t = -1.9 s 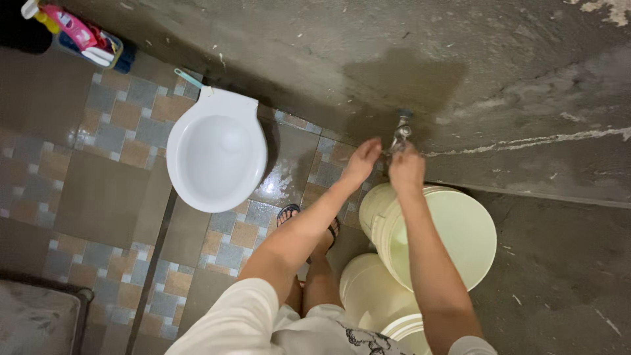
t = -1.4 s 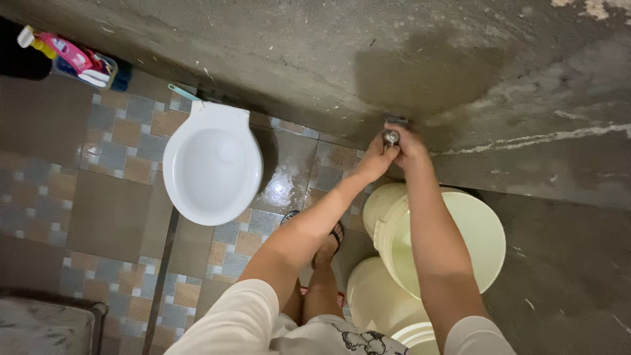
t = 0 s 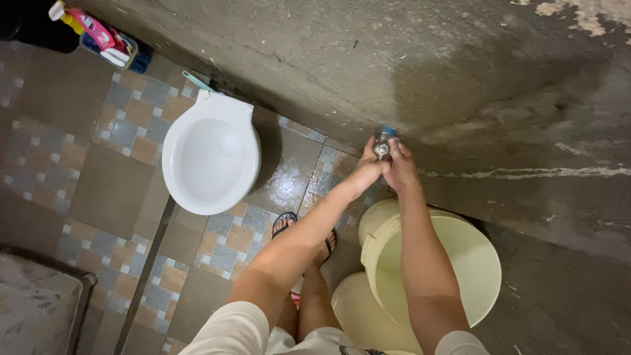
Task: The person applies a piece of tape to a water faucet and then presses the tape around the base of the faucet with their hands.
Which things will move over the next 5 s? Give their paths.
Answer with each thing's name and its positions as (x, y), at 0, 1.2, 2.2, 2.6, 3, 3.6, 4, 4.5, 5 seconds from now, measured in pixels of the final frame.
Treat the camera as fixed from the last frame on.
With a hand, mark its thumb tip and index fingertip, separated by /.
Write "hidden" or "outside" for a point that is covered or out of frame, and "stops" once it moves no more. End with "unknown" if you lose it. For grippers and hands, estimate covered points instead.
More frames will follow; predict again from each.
small grey pad (tape-like strip): (386, 156) (377, 182) (381, 145) (375, 140) (372, 152) (369, 151) stops
left hand: (388, 165)/(369, 135) (373, 184)/(372, 185) (381, 143)/(384, 142) (375, 140)/(378, 142) (367, 147)/(379, 151) (372, 142)/(390, 146) (373, 140)/(393, 148) (368, 141)/(388, 147) (366, 144)/(376, 148)
right hand: (392, 140)/(385, 141) (374, 194)/(376, 189) (387, 196)/(388, 191) (381, 199)/(380, 194) (391, 151)/(390, 149) (385, 165)/(385, 156) stops

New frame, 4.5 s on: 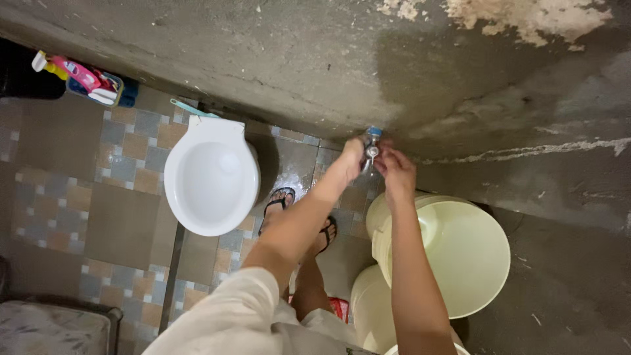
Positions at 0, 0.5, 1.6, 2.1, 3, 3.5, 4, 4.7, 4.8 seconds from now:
small grey pad (tape-like strip): (367, 143) (366, 143) (407, 183) (405, 146) (399, 137) (399, 154) (400, 150) (404, 131) (407, 132)
left hand: (366, 135)/(385, 138) (365, 138)/(375, 140) (381, 188)/(384, 178) (330, 205)/(335, 194) (388, 165)/(382, 159) (385, 162)/(385, 148) (388, 159)/(385, 143) (384, 142)/(381, 135) (393, 130)/(387, 132)
right hand: (386, 153)/(381, 148) (386, 153)/(381, 148) (411, 180)/(415, 175) (391, 150)/(399, 148) (394, 140)/(397, 134) (405, 131)/(399, 129) (403, 126)/(394, 125) (400, 134)/(402, 131) (398, 130)/(401, 130)

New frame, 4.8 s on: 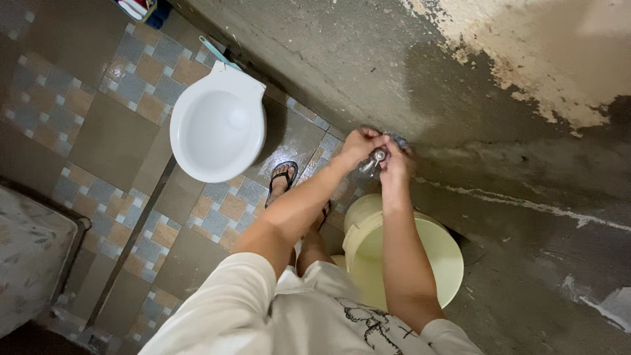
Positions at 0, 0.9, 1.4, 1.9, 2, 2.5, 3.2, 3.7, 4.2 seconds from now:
small grey pad (tape-like strip): (397, 143) (387, 143) (383, 145) (382, 144) (386, 143) (384, 148) (384, 145) (392, 151) (386, 164)
left hand: (387, 138)/(381, 138) (382, 138)/(379, 138) (382, 135)/(388, 136) (379, 132)/(383, 133) (380, 135)/(384, 134) (375, 136)/(382, 141) (376, 140)/(385, 143) (386, 134)/(385, 136) (365, 139)/(364, 137)
right hand: (391, 139)/(393, 140) (392, 144)/(390, 146) (391, 139)/(389, 141) (392, 142)/(388, 142) (396, 144)/(389, 142) (393, 146)/(382, 142) (395, 145)/(388, 140) (400, 152)/(387, 147) (396, 162)/(393, 160)

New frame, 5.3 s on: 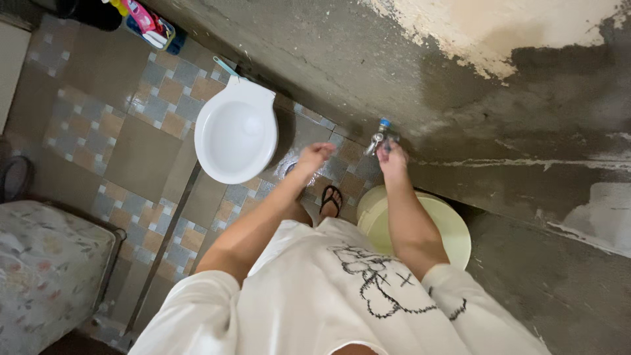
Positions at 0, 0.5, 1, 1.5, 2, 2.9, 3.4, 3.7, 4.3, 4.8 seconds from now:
small grey pad (tape-like strip): (389, 143) (393, 124) (390, 142) (397, 127) (398, 127) (388, 120) (380, 129) stops
left hand: (327, 149)/(334, 146) (385, 126)/(381, 120) (384, 145)/(388, 128) (382, 124)/(391, 121) (375, 125)/(385, 112) (377, 118)/(384, 114) (374, 122)/(375, 118) (372, 123)/(376, 126) (375, 119)/(373, 126) (380, 120)/(381, 121)
right hand: (391, 136)/(393, 137) (395, 135)/(401, 128) (398, 140)/(396, 139) (403, 135)/(405, 123) (422, 130)/(415, 125) (398, 126)/(398, 120) (389, 128)/(390, 129) (386, 129)/(389, 131) (388, 127)/(382, 126) (392, 127)/(382, 126)

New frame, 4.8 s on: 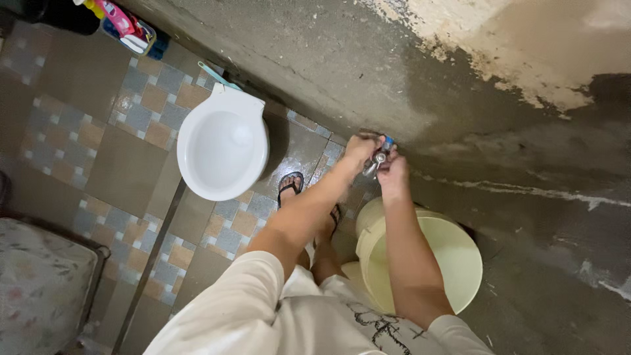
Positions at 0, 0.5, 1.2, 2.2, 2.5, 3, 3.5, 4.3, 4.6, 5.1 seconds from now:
left hand: (382, 139)/(383, 140) (375, 144)/(376, 143) (376, 141)/(378, 142) (369, 143)/(368, 145) (380, 145)/(377, 144) (377, 144)/(377, 142) (372, 145)/(375, 144) (376, 143)/(377, 142) (375, 144)/(376, 145) (373, 147)/(374, 148)
right hand: (395, 147)/(384, 145) (392, 144)/(381, 138) (394, 149)/(386, 149) (395, 153)/(397, 156) (385, 149)/(378, 144) (387, 150)/(382, 150) (387, 152)/(383, 150) (383, 152)/(379, 149) (390, 151)/(387, 152) (392, 153)/(387, 153)

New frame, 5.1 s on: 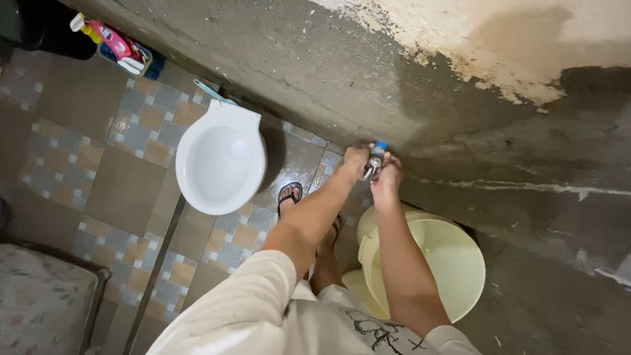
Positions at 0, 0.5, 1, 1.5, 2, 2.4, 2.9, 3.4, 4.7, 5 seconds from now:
small grey pad (tape-like strip): (377, 154) (377, 154) (377, 157) (310, 198) (289, 218) (284, 234) (366, 184) (360, 176) (361, 167) (367, 188)
chrome faucet lever handle: (374, 168) (374, 168) (374, 168) (379, 171) (383, 178) stops
left hand: (370, 149)/(371, 151) (371, 145)/(377, 144) (363, 145)/(364, 147) (302, 179)/(302, 178) (285, 213)/(283, 209) (275, 223)/(274, 219) (368, 173)/(367, 170) (365, 169)/(370, 172) (364, 162)/(371, 167) (368, 172)/(377, 174)
right hand: (388, 155)/(384, 155) (389, 153)/(388, 155) (396, 167)/(396, 164) (377, 178)/(380, 166) (392, 188)/(384, 198) (371, 192)/(368, 194) (389, 175)/(381, 170) (382, 179)/(375, 180) (390, 199)/(387, 193) (385, 199)/(382, 191)

